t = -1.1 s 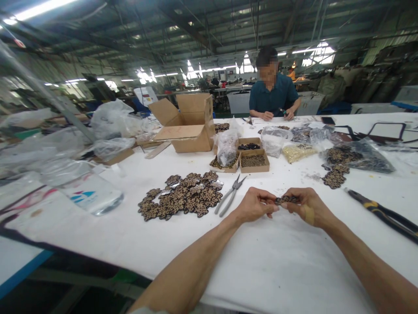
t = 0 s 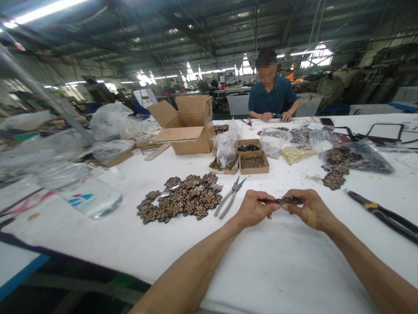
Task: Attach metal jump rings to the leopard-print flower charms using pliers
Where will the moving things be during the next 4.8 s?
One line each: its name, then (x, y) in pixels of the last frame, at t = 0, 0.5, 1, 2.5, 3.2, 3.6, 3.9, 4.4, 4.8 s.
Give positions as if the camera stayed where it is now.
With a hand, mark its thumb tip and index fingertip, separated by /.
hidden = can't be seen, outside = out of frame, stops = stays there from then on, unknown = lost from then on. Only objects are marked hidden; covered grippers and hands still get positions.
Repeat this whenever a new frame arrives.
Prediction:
leopard-print flower charm: (288, 201) (287, 202) (285, 202) (274, 199) (270, 202) (267, 202) (271, 202) (273, 211) (278, 216)
left hand: (281, 208)/(278, 204) (276, 206)/(279, 204) (276, 206)/(277, 205) (270, 200)/(272, 204) (266, 200)/(269, 202) (267, 199)/(269, 201) (266, 200)/(270, 201) (268, 202)/(273, 204) (272, 208)/(277, 210)
right hand: (285, 207)/(286, 209) (284, 206)/(283, 206) (283, 205)/(281, 206) (285, 206)/(276, 202) (278, 208)/(270, 204) (276, 209)/(268, 203) (279, 209)/(270, 205) (276, 204)/(276, 208) (279, 210)/(282, 212)

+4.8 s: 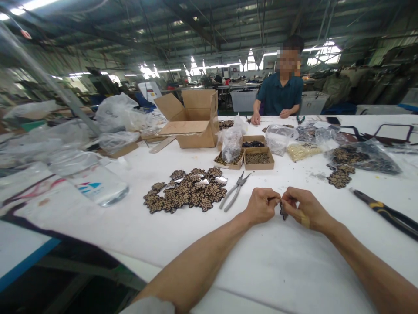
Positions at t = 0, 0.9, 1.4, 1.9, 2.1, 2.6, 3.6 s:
leopard-print flower charm: (283, 209) (284, 202) (277, 197) (275, 195) (275, 195) (275, 196) (272, 194)
left hand: (277, 201)/(283, 204) (285, 203)/(289, 204) (282, 198)/(283, 200) (280, 195)/(282, 197) (280, 196)/(282, 197) (280, 196)/(282, 198) (276, 195)/(279, 196)
right hand: (284, 203)/(287, 206) (288, 202)/(291, 206) (310, 194)/(312, 197) (313, 202)/(313, 202) (315, 203)/(315, 203) (315, 187)/(316, 187) (319, 185)/(321, 187)

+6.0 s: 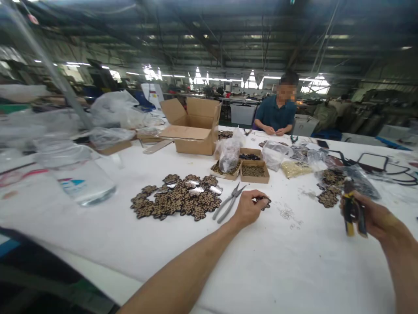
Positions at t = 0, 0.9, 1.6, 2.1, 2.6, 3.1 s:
black and yellow pliers: (351, 206) (293, 202) (287, 203) (286, 202) (290, 203) (290, 203)
right hand: (348, 194)/(337, 198) (294, 210)/(288, 190) (294, 210)/(281, 190) (294, 208)/(282, 192) (295, 204)/(288, 197) (293, 202)/(288, 199)

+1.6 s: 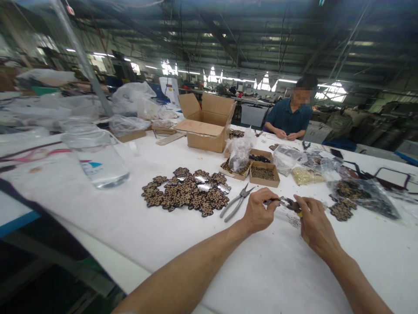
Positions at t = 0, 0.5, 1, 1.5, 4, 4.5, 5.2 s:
black and yellow pliers: (298, 209) (297, 208) (300, 209) (300, 210) hidden (377, 244) (377, 244)
leopard-print flower charm: hidden hidden hidden hidden hidden (336, 206) (327, 204)
left hand: (280, 203)/(283, 203) (278, 204)/(282, 205) (280, 206)/(283, 207) (280, 207)/(284, 208) (276, 202)/(277, 197) (286, 207)/(290, 205) (282, 206)/(287, 205)
right hand: (306, 218)/(295, 195) (306, 215)/(295, 197) (307, 211)/(301, 203) (305, 209)/(301, 205) unknown

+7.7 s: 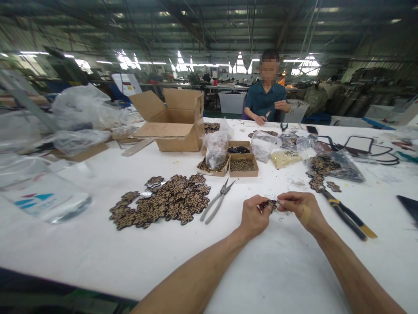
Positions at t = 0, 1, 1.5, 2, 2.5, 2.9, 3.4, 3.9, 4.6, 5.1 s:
left hand: (271, 207)/(273, 204) (274, 210)/(275, 213) (271, 209)/(272, 214) (274, 210)/(275, 212) (275, 209)/(276, 212) (274, 210)/(275, 214) (274, 210)/(273, 217) (270, 211)/(273, 214) (268, 207)/(271, 206) (270, 207)/(268, 209)
right hand: (280, 203)/(279, 198) (279, 203)/(280, 200) (276, 204)/(276, 204) (277, 202)/(278, 200) (278, 204)/(279, 201) (278, 203)/(279, 200) (277, 203)/(278, 202) (277, 205)/(276, 206) (274, 204)/(275, 202) (272, 204)/(273, 206)

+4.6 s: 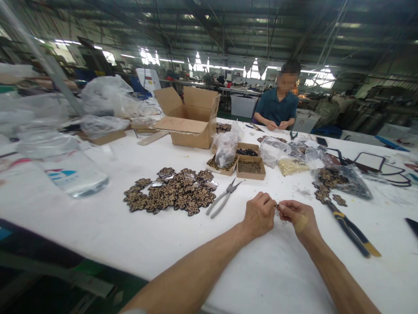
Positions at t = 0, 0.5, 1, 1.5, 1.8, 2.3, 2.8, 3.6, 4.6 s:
leopard-print flower charm: (276, 207) (275, 207) (276, 209) (276, 211) (277, 211) (276, 210) (268, 202) (266, 200) (272, 205)
left hand: (274, 208)/(277, 208) (276, 209)/(273, 211) (275, 210)/(273, 213) (278, 210)/(275, 213) (276, 210)/(275, 213) (276, 210)/(275, 214) (270, 202)/(270, 205) (268, 199)/(270, 200) (275, 204)/(275, 205)
right hand: (280, 206)/(280, 205) (278, 206)/(278, 209) (279, 207)/(279, 211) (280, 209)/(280, 213) (281, 211)/(282, 217) (280, 211)/(281, 216) (289, 202)/(289, 204) (299, 198)/(298, 193) (297, 202)/(298, 204)

